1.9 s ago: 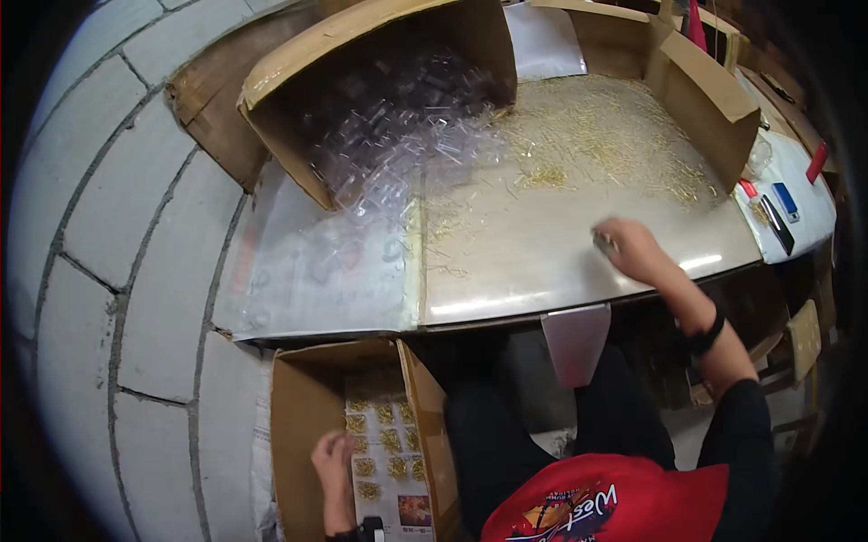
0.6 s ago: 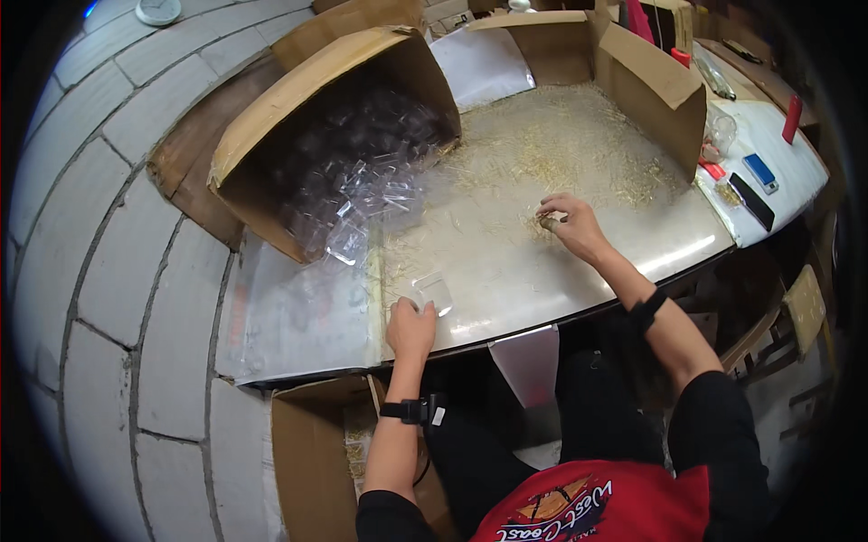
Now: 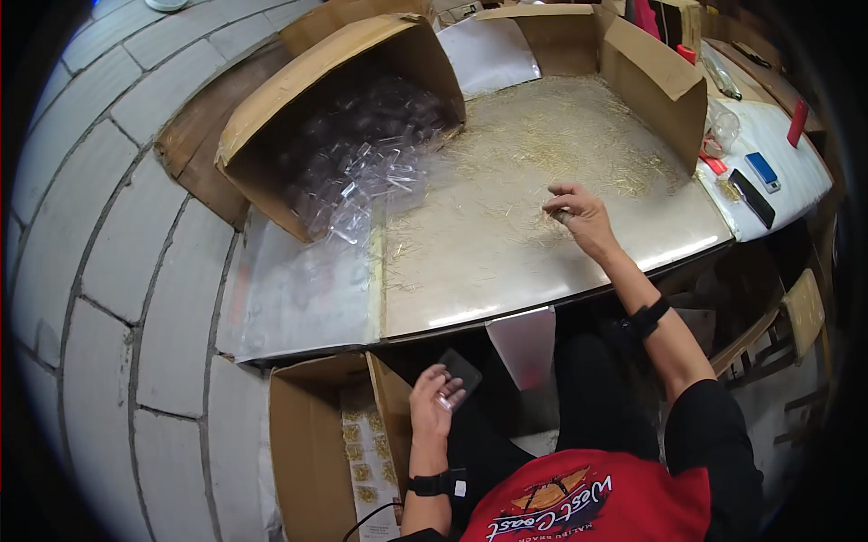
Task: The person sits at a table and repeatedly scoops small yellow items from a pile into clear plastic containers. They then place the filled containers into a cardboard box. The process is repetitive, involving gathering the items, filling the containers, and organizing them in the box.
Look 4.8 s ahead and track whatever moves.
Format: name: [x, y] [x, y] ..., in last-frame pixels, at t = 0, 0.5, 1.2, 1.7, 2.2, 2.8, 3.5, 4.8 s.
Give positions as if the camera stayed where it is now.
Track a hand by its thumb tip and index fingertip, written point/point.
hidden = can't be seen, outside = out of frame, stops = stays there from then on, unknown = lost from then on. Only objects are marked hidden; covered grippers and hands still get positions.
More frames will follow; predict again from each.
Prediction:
clear plastic container: [457, 377] [502, 408] [540, 404] [538, 403] [539, 398] [535, 405] [515, 408] [520, 398]
bunch of small gold pins: [551, 228] [549, 239] [523, 271] [533, 339] [539, 394] [535, 404] [515, 408] [521, 398]
left hand: [438, 377]/[440, 367] [484, 402]/[497, 395] [521, 376]/[541, 375] [512, 373]/[538, 374] [512, 377]/[534, 377] [512, 386]/[532, 387] [502, 391]/[516, 386] [501, 379]/[519, 378]
right hand: [549, 221]/[540, 212] [563, 228]/[543, 226] [523, 243]/[516, 229] [503, 319]/[492, 296] [548, 374]/[538, 366] [541, 397]/[533, 386] [534, 391]/[526, 381] [537, 380]/[531, 357]

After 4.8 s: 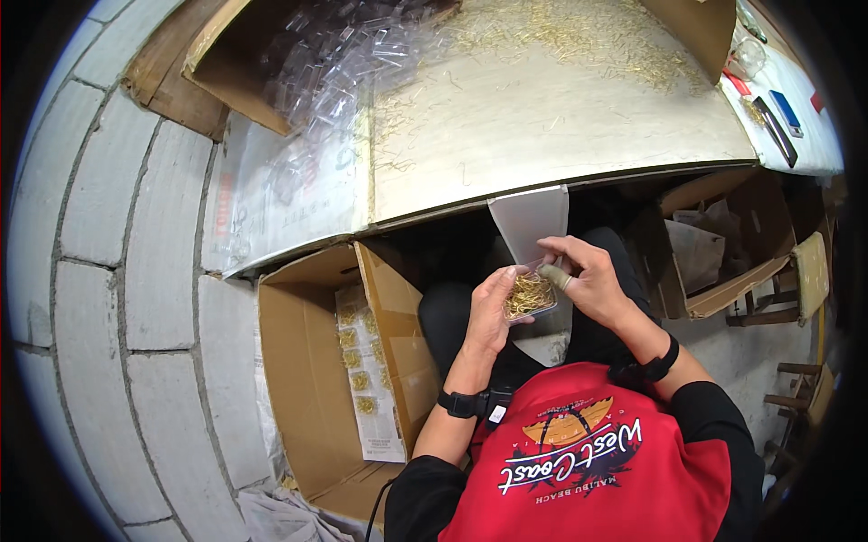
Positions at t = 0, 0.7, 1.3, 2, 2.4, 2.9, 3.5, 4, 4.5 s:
clear plastic container: [529, 293] [531, 302] [534, 299] [502, 308] [512, 305] [547, 297] [541, 309] [508, 298] [534, 296]
bunch of small gold pins: [529, 293] [531, 305] [535, 299] [502, 311] [512, 305] [547, 296] [541, 307] [503, 301] [534, 297]
left hand: [507, 269]/[527, 270] [527, 280]/[534, 271] [519, 279]/[532, 276] [492, 293]/[498, 288] [487, 284]/[508, 287] [522, 271]/[540, 273] [519, 278]/[540, 284] [491, 268]/[510, 268] [509, 270]/[530, 274]
right hand: [548, 272]/[543, 244] [544, 279]/[534, 256] [552, 275]/[541, 254] [396, 190]/[381, 175] [483, 147]/[463, 134] [494, 177]/[489, 151] [586, 273]/[576, 259] [520, 319]/[509, 281] [563, 271]/[555, 259]

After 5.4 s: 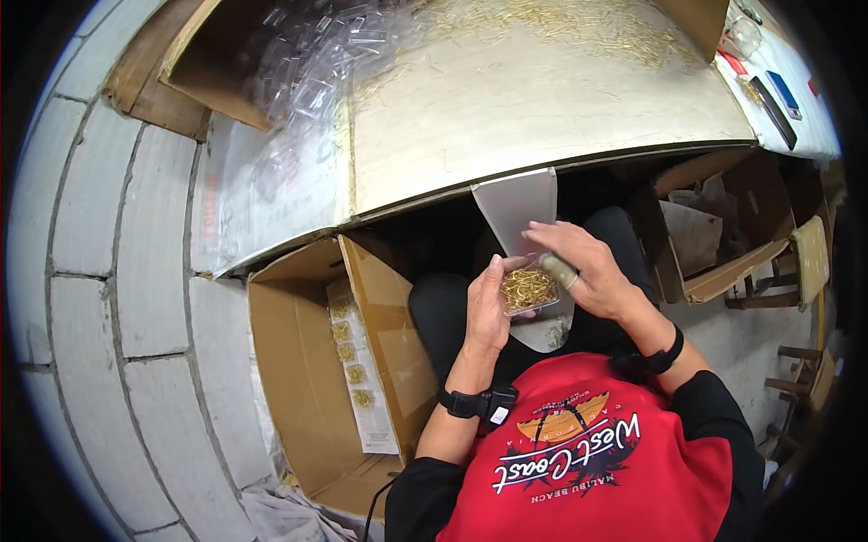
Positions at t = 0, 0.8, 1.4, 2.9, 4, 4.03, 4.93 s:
clear plastic container: [528, 287] [523, 282] [514, 280] [521, 302] [533, 308] [531, 311] [346, 290]
bunch of small gold pins: [528, 287] [523, 283] [514, 280] [521, 305] [533, 308] [530, 312] [344, 292]
left hand: [495, 259]/[524, 259] [498, 264]/[514, 258] [492, 264]/[503, 257] [498, 282]/[515, 286] [520, 280]/[534, 283] [521, 286]/[532, 287] [349, 329]/[332, 267]
right hand: [547, 268]/[531, 241] [542, 305]/[533, 257] [554, 272]/[548, 239] [515, 164]/[499, 141] [583, 275]/[574, 258] [583, 278]/[574, 261] [557, 268]/[539, 247]

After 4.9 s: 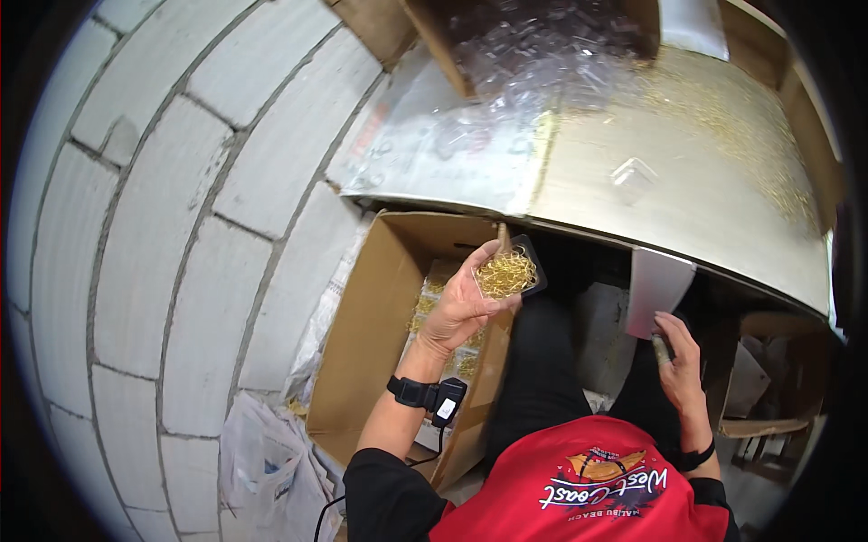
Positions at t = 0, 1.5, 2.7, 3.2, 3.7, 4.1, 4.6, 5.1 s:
clear plastic container: [509, 272] [473, 320] [453, 405] [440, 401] hidden hidden hidden hidden
clear plastic container: [632, 180] [632, 180] [632, 180] [632, 180] [632, 180] [631, 185] [588, 279] [611, 355]
bunch of small gold pins: [506, 274] [471, 324] [453, 405] hidden hidden hidden hidden hidden
bunch of small gold pins: hidden hidden hidden hidden hidden [701, 168] [693, 217] [678, 214]
left hand: [499, 306]/[500, 247] [453, 300]/[470, 288] [438, 400]/[444, 396] [442, 397]/[444, 400] [434, 282]/[438, 280] [604, 191]/[589, 191] [555, 271]/[562, 266] [599, 327]/[609, 336]
right hand: [659, 343]/[657, 319] [489, 342]/[464, 301] [601, 354]/[587, 338] [594, 363]/[588, 349] [761, 181]/[771, 172] [692, 185]/[700, 164] [710, 221]/[715, 193] [675, 204]/[685, 180]

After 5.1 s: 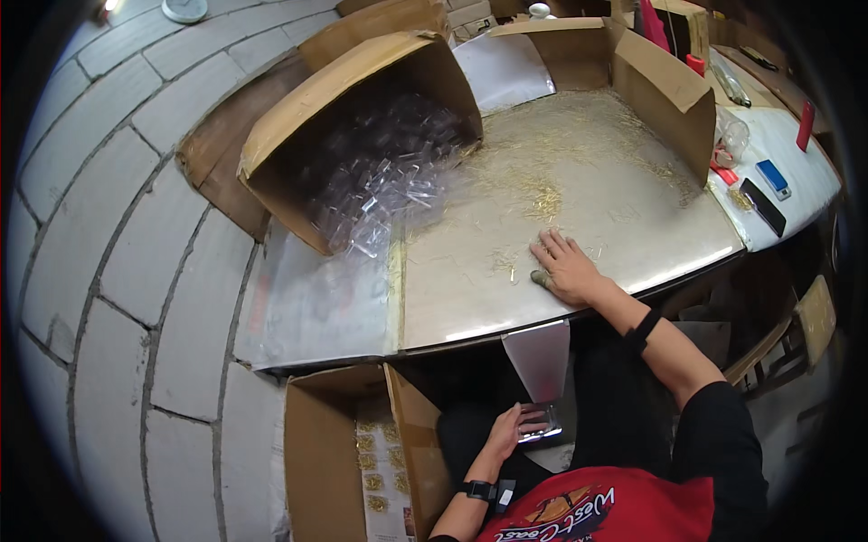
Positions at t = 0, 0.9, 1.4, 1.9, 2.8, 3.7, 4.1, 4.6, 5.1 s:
clear plastic container: [538, 421] [551, 408] [551, 414] [551, 409] [550, 409] [537, 424] [524, 407] [523, 417] [531, 421]
bunch of small gold pins: [545, 274] [551, 399] [553, 415] [553, 409] [551, 407] [536, 422] [515, 412] [520, 418] [530, 415]
left hand: [519, 402]/[535, 403] [527, 387]/[549, 388] [532, 395]/[551, 396] [539, 400]/[548, 397] [528, 391]/[547, 391] [519, 406]/[535, 405] [503, 388]/[516, 382] [499, 387]/[524, 390] [502, 389]/[531, 385]
right hand: [538, 268]/[540, 239] [523, 340]/[520, 318] [466, 263]/[466, 240] [524, 269]/[524, 247] [561, 392]/[551, 371] [555, 426]/[547, 396] [526, 429]/[518, 397] [532, 415]/[516, 392] [529, 437]/[514, 404]

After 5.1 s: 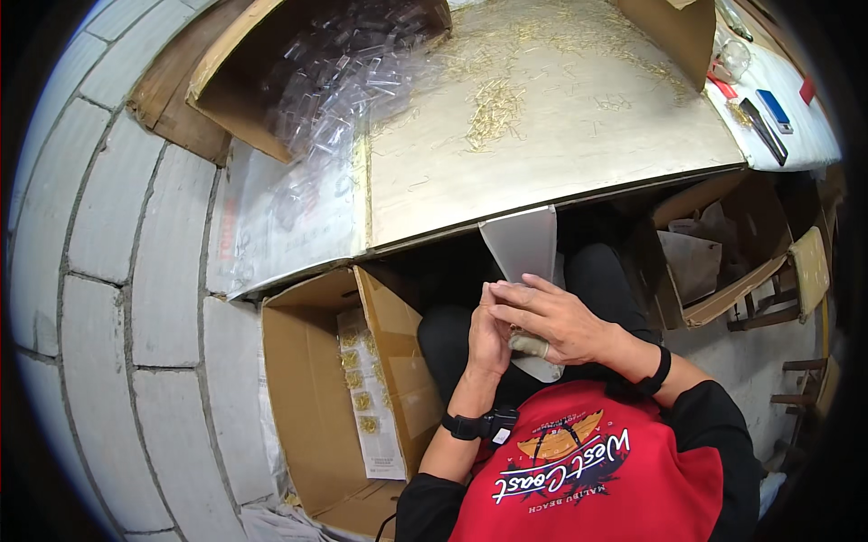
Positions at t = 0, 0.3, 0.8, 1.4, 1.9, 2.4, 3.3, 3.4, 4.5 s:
clear plastic container: [517, 322] [523, 315] [508, 315] [512, 315] [507, 312] [496, 313] [524, 302] [525, 302] [506, 292]
bunch of small gold pins: [515, 317] [521, 315] [509, 321] [512, 318] [501, 320] [490, 317] [523, 304] [524, 304] [498, 300]
left hand: [483, 287]/[516, 283] [498, 295]/[515, 291] [498, 296]/[504, 286] [501, 296]/[507, 287] [489, 294]/[497, 287] [469, 293]/[485, 286] [504, 310]/[512, 283] [504, 309]/[513, 284] [472, 274]/[498, 268]
right hand: [516, 342]/[497, 303] [534, 309]/[527, 260] [519, 345]/[515, 294] [531, 324]/[511, 291] [517, 324]/[506, 299] [500, 345]/[495, 297] [551, 291]/[547, 289] [551, 291]/[547, 289] [517, 332]/[502, 282]

